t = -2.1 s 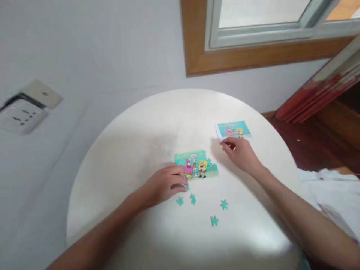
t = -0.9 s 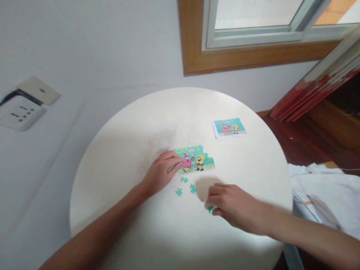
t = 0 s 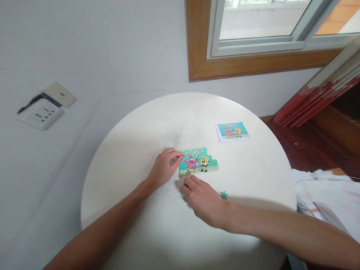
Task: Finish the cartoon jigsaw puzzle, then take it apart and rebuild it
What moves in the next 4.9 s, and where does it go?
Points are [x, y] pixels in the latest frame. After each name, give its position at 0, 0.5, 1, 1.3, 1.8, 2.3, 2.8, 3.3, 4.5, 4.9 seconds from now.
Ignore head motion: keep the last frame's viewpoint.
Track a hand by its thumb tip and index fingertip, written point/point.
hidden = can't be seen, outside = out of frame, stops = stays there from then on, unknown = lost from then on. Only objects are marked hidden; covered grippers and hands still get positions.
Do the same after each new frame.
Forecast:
turquoise jigsaw piece: [184, 197] [215, 163] [223, 150] [220, 147] [217, 151] [212, 151] stops
left hand: [182, 157]/[184, 158] [177, 153]/[180, 154] [179, 154]/[181, 156] [179, 154]/[181, 156] [183, 158]/[186, 158] [175, 153]/[180, 153] [176, 154]/[181, 154] stops
right hand: [191, 197]/[184, 195] [219, 167]/[214, 166] [223, 152]/[222, 151] [222, 147]/[217, 147] [218, 151]/[216, 151] [216, 150]/[213, 152] [213, 146]/[210, 148] [214, 147]/[212, 149] stops

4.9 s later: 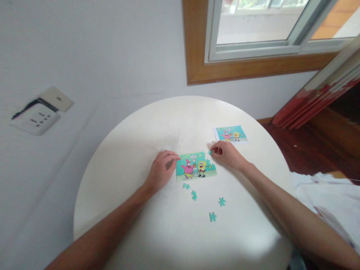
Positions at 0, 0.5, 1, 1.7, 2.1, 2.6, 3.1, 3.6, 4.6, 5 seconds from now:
turquoise jigsaw piece: [186, 186] [186, 186] [186, 189] [185, 190] [185, 191] stops
turquoise jigsaw piece: [213, 217] [213, 217] [213, 217] [213, 217] [213, 217] [213, 217] [213, 217] [212, 217] [205, 154] [206, 152]
left hand: [175, 160]/[180, 161] [187, 179]/[189, 177] [186, 189]/[187, 190] [186, 188]/[182, 192] [188, 177]/[189, 179] [185, 189]/[185, 190] [185, 189]/[182, 191] [187, 184]/[185, 186] [185, 169]/[189, 165] [182, 166]/[186, 165]
right hand: [213, 154]/[210, 154] [214, 151]/[212, 151] [217, 148]/[215, 151] [217, 147]/[215, 150] [214, 150]/[212, 152] [215, 150]/[213, 152] [223, 190]/[220, 195] [215, 221]/[212, 221] [208, 152]/[207, 155] [207, 151]/[207, 154]

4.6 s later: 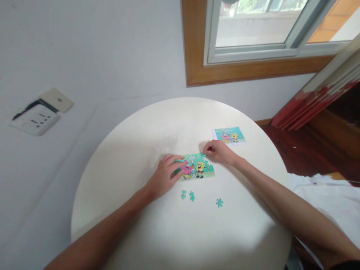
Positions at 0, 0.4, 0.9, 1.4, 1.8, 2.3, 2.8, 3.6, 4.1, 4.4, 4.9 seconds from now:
turquoise jigsaw piece: [183, 194] [183, 194] [183, 194] [183, 194] [183, 194] [183, 194] [183, 194] [182, 202] [189, 218] [189, 220] [197, 181]
turquoise jigsaw piece: [203, 155] [204, 153] [204, 153] [206, 162] [205, 211] stops
left hand: [183, 170]/[187, 166] [180, 167]/[184, 166] [180, 167]/[184, 166] [186, 181]/[190, 178] [191, 198]/[193, 196] [192, 199]/[191, 197] [187, 184]/[190, 183] [180, 197]/[185, 201] [185, 208]/[188, 202] [188, 226]/[188, 221] [193, 192]/[191, 195]
right hand: [206, 153]/[205, 156] [205, 152]/[205, 154] [205, 152]/[206, 152] [206, 165]/[208, 168] [207, 208]/[206, 216] [221, 187]/[219, 192] [225, 204]/[222, 205] [213, 177]/[211, 181] [215, 151]/[213, 154] [217, 149]/[215, 152] [217, 147]/[216, 150]

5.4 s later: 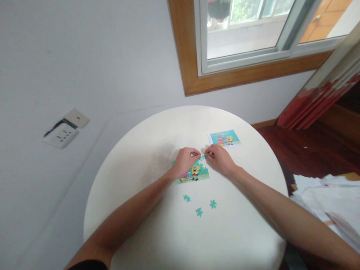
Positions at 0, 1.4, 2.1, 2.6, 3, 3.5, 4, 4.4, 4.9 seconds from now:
left hand: [200, 157]/[201, 157] [197, 166]/[202, 160] [197, 166]/[202, 161] [197, 166]/[202, 161] [197, 165]/[201, 159] [177, 154]/[183, 150] [188, 185]/[191, 185] [190, 192]/[190, 195] [200, 217]/[202, 212]
right hand: [208, 155]/[205, 157] [206, 158]/[204, 158] [206, 158]/[203, 157] [208, 156]/[202, 159] [211, 154]/[202, 158] [210, 156]/[201, 160] [214, 151]/[206, 154] [212, 162]/[206, 162] [216, 206]/[215, 207]

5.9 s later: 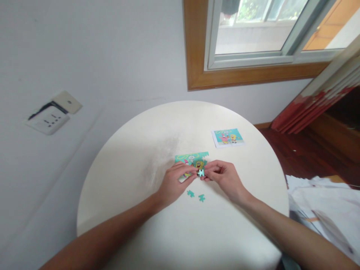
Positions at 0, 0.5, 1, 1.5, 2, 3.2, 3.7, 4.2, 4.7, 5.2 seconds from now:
turquoise jigsaw piece: [201, 173] [199, 175] [199, 175] [199, 177] [199, 180] [207, 156] stops
right hand: [203, 172]/[205, 171] [203, 176]/[201, 173] [204, 175]/[203, 173] [202, 178]/[202, 177] [200, 183]/[198, 178] [208, 158]/[205, 159] stops

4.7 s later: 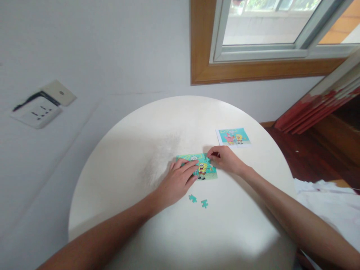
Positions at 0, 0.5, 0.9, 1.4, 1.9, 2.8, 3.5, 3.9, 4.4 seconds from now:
left hand: [197, 178]/[201, 169] [197, 177]/[201, 169] [197, 177]/[201, 169] [197, 177]/[201, 169] [196, 177]/[200, 169] [196, 177]/[200, 169] [191, 170]/[196, 167] [183, 163]/[185, 163] [193, 201]/[193, 200]
right hand: [212, 159]/[208, 160] [212, 158]/[208, 160] [211, 158]/[208, 160] [213, 157]/[208, 159] [221, 155]/[212, 156] [222, 156]/[212, 156] [219, 160]/[208, 163] [227, 151]/[217, 152] [227, 151]/[217, 152]

